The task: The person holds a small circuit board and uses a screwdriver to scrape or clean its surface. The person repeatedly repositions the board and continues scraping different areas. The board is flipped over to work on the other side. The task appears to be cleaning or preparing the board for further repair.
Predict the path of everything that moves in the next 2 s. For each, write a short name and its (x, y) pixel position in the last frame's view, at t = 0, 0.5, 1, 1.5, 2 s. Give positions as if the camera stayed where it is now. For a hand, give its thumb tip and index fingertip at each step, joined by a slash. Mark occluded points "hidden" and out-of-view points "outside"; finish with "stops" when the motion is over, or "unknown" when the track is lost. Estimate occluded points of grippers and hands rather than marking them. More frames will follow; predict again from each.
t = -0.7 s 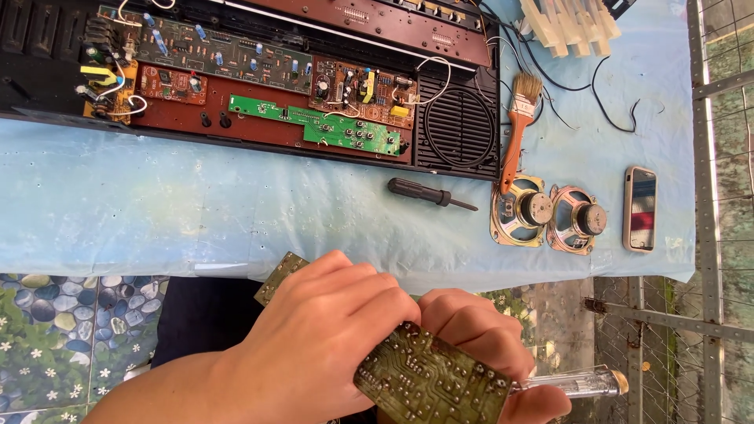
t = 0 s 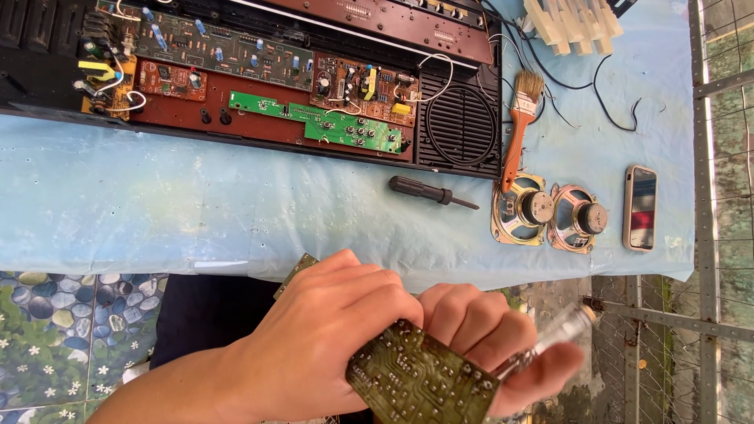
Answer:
long dark green circuit board: (398, 356) (400, 348) (408, 356) (397, 356) (330, 280)
clear-handled screwdriver: (544, 342) (536, 326) (550, 356) (534, 335) (509, 367)
left hand: (413, 351)/(411, 331) (412, 356)/(418, 331) (420, 359)/(402, 324) (415, 360)/(400, 327) (390, 301)/(388, 316)
right hand: (572, 352)/(478, 368) (566, 331)/(482, 355) (559, 370)/(463, 367) (568, 342)/(475, 366) (561, 318)/(495, 363)

